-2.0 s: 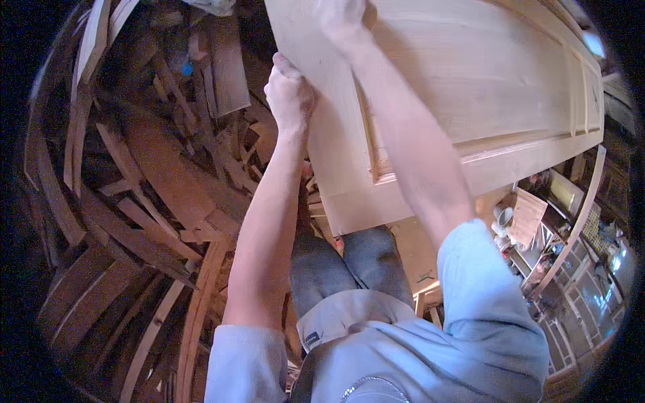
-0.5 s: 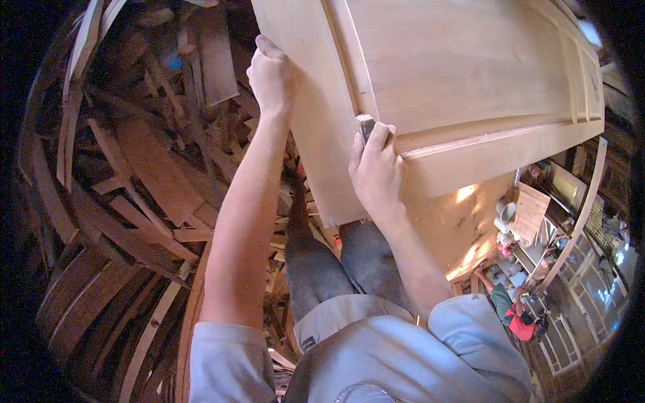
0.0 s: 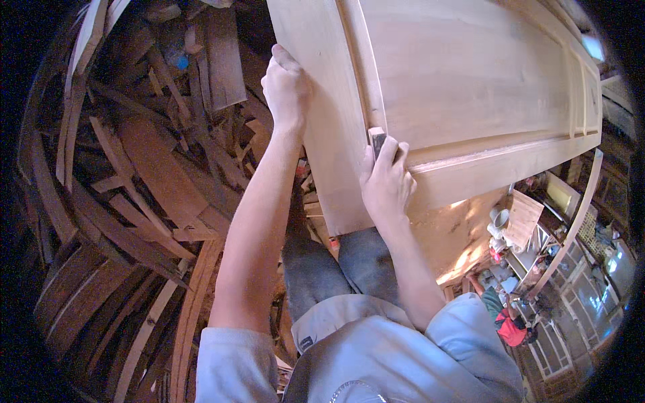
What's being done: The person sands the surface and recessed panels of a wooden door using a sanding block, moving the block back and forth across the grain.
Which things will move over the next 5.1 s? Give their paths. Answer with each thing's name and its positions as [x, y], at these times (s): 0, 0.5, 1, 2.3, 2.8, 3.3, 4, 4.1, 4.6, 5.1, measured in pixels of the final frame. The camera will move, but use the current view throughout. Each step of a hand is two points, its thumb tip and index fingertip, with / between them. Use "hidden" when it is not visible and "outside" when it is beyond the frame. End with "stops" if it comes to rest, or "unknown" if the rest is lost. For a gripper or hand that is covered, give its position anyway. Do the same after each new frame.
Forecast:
sandpaper-wrapped sanding block: [378, 141] [368, 90] [366, 64] outside outside [352, 13] outside outside [382, 5] [386, 10]
right hand: [370, 147]/[388, 145] [359, 105]/[376, 105] [353, 74]/[369, 76] outside outside [343, 22]/[354, 5] outside outside [378, 9]/outside [377, 9]/outside

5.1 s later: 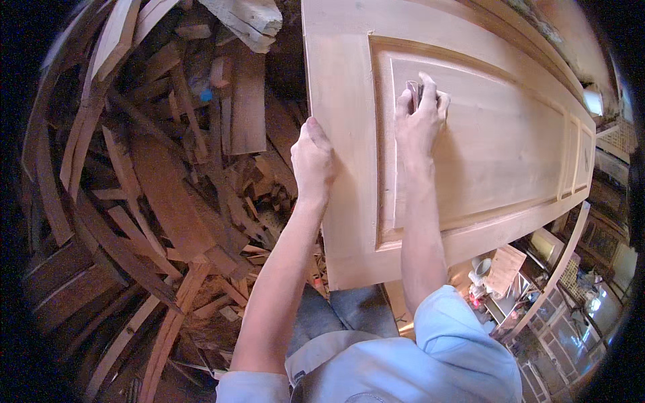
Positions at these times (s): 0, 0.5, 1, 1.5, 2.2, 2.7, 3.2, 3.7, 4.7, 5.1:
sandpaper-wrapped sanding block: [415, 94] [383, 70] [385, 51] [380, 62] [377, 73] [394, 59] [382, 129] [382, 210] [394, 123] [394, 206]
left hand: [312, 117]/[322, 133] [311, 117]/[319, 133] [312, 119]/[323, 133] [311, 120]/[321, 135] [309, 119]/[317, 130] [311, 118]/[320, 130] [316, 117]/[324, 129] [310, 116]/[316, 125] [325, 113]/[327, 119] [319, 113]/[324, 123]
right hand: [407, 92]/[425, 79] [378, 78]/[396, 67] [375, 62]/[393, 49] [372, 63]/[389, 53] [371, 70]/[389, 61] [372, 68]/[387, 67] [381, 130]/[395, 123] [373, 213]/[392, 199] [383, 143]/[400, 133] [384, 216]/[403, 202]

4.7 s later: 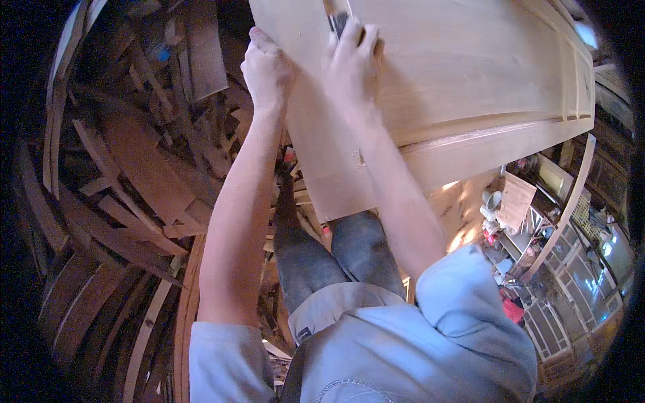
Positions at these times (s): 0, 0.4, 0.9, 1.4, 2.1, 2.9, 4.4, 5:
sandpaper-wrapped sanding block: [341, 23] [365, 113] [339, 43] outside [333, 46] outside outside outside
left hand: [259, 30]/[271, 41] [254, 33]/[269, 46] [248, 41]/[265, 53] [257, 36]/[267, 48] [247, 40]/[263, 51] [251, 36]/[266, 47] [246, 43]/[265, 53] [257, 37]/[274, 50]
right hand: [334, 46]/[351, 32] [355, 126]/[375, 108] [332, 58]/[351, 47] [325, 12]/[341, 4] [323, 52]/[341, 49] outside outside outside

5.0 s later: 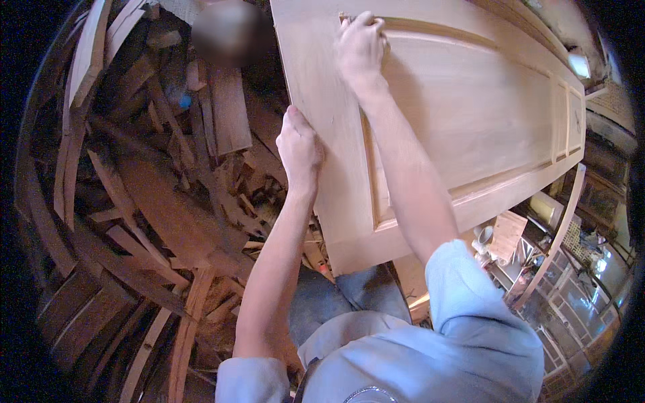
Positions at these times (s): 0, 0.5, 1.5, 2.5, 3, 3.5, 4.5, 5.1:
sandpaper-wrapped sanding block: [347, 22] [344, 63] [357, 64] hidden hidden [364, 105] [377, 184] [371, 185]
left hand: [287, 109]/[299, 117] [276, 112]/[288, 124] [279, 114]/[291, 129] [297, 99]/[308, 109] [294, 105]/[302, 111] [293, 120]/[289, 114] [282, 111]/[286, 114] [283, 108]/[290, 114]
right hand: [342, 33]/[359, 35] [330, 63]/[346, 61] [337, 66]/[351, 65] [348, 60]/[346, 65] [350, 115]/[359, 105] [358, 120]/[364, 122] [366, 190]/[380, 183] [364, 186]/[372, 172]

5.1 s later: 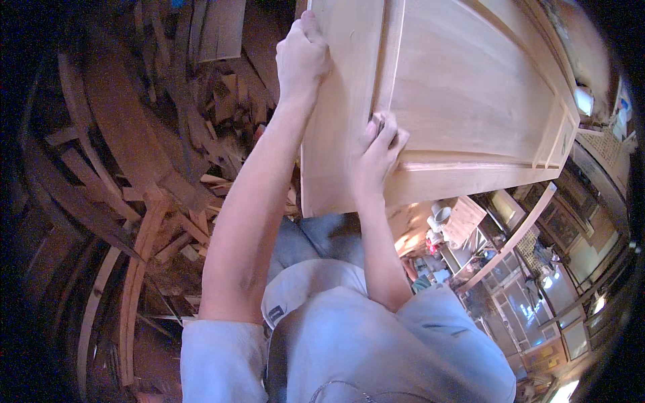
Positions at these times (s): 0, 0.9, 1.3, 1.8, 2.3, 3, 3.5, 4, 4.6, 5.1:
sandpaper-wrapped sanding block: [379, 124] [389, 88] [393, 72] [379, 108] [383, 92] outside [401, 32] [393, 74] [397, 41] [393, 73]
left hand: [313, 16]/[312, 28] [316, 11]/[312, 18] [312, 3]/[311, 14] [310, 10]/[311, 24] [308, 14]/[313, 31] [324, 12]/[328, 29] [314, 14]/[318, 30] stops
right hand: [371, 123]/[384, 112] [392, 26]/[401, 22] [378, 95]/[392, 83] [374, 101]/[384, 92] [371, 103]/[396, 80] outside [392, 35]/[423, 16] [384, 80]/[408, 54] [392, 42]/[408, 25] [385, 77]/[402, 58]

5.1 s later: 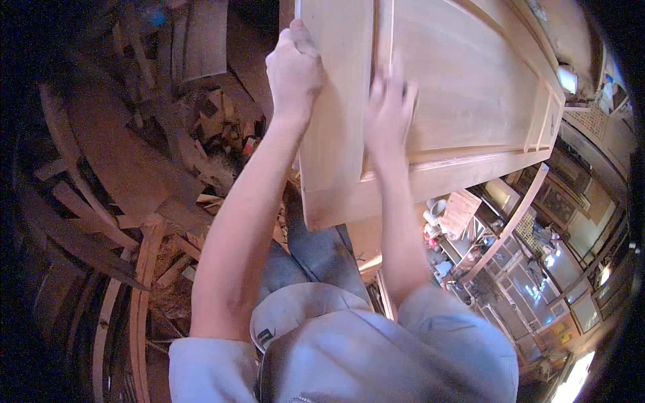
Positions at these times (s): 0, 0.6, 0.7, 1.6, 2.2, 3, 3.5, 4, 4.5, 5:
sandpaper-wrapped sanding block: [386, 76] [380, 62] [380, 69] [379, 128] [378, 119] [376, 134] [371, 120] [404, 172] [422, 204] [311, 276]
left hand: [300, 21]/[304, 39] [297, 17]/[297, 31] [310, 16]/[308, 29] [298, 21]/[302, 36] [297, 22]/[297, 33] [296, 16]/[298, 32] [295, 20]/[297, 34] [295, 18]/[292, 30] [268, 138]/[247, 129] [325, 295]/[308, 268]
right hand: [378, 80]/[393, 59] [379, 64]/[394, 41] outside [371, 120]/[393, 93] [373, 118]/[390, 89] [368, 141]/[384, 115] [368, 120]/[381, 95] outside [437, 197]/[435, 190] [306, 260]/[299, 255]

